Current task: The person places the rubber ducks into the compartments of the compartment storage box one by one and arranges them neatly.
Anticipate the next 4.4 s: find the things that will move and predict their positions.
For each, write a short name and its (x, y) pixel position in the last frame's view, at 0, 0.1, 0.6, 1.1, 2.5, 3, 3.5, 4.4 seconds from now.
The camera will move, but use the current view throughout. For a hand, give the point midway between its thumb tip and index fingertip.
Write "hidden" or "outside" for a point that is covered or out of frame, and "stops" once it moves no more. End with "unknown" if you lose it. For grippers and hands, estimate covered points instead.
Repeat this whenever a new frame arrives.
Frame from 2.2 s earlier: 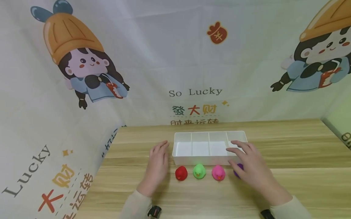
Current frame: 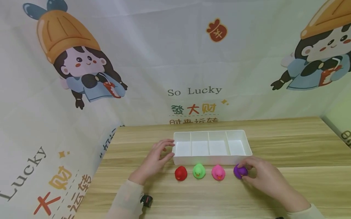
purple rubber duck: (241, 172) (240, 171) (237, 169) (233, 166) (218, 156) (211, 154) (205, 152) (196, 148)
right hand: (232, 169) (231, 169) (227, 166) (224, 163) (209, 154) (203, 152) (198, 150) (189, 147)

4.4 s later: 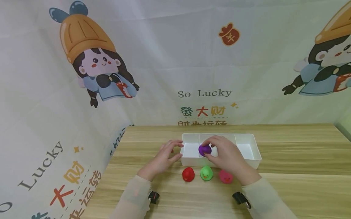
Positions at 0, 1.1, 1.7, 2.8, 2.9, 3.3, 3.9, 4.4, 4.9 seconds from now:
purple rubber duck: (205, 150) (196, 146) (192, 147) (192, 148) stops
right hand: (197, 148) (189, 144) (186, 144) (184, 146) (184, 146) (184, 147) (184, 147) (182, 142) (186, 140)

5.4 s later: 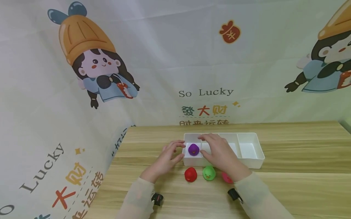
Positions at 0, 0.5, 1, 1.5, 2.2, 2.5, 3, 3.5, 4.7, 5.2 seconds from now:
right hand: (193, 142) (200, 146) (204, 150) (209, 154) (217, 161) (218, 164) (219, 169) (222, 172) (219, 172) (217, 169)

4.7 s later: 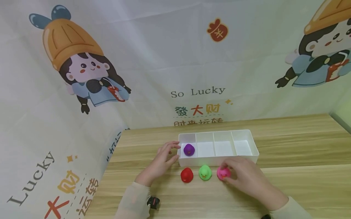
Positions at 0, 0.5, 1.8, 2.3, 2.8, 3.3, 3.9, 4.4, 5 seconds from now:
pink rubber duck: (224, 173) (222, 172) (214, 162) (212, 159) (211, 156) (209, 153) (208, 150) (208, 149) (205, 149)
right hand: (214, 171) (212, 168) (206, 159) (204, 156) (203, 152) (201, 149) (200, 147) (200, 146) (197, 146)

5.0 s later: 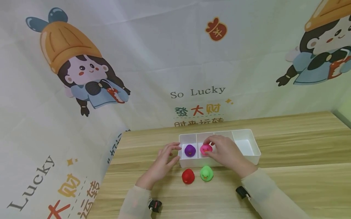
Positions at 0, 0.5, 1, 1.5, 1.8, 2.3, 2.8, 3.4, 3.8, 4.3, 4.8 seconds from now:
right hand: (198, 147) (197, 146) (199, 146) (199, 147) (199, 146) (198, 143) (201, 144) (202, 143) (202, 144) (201, 150) (202, 156)

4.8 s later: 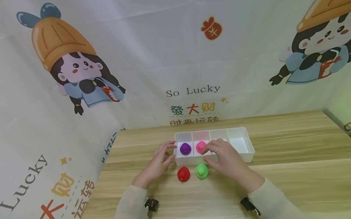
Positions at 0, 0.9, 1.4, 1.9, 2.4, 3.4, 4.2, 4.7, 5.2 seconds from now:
green rubber duck: (202, 172) (202, 172) (202, 171) (202, 172) (202, 172) (202, 172) (204, 172) (207, 167) (208, 160)
right hand: (197, 154) (194, 167) (193, 168) (195, 169) (195, 168) (194, 168) (197, 167) (200, 163) (202, 155)

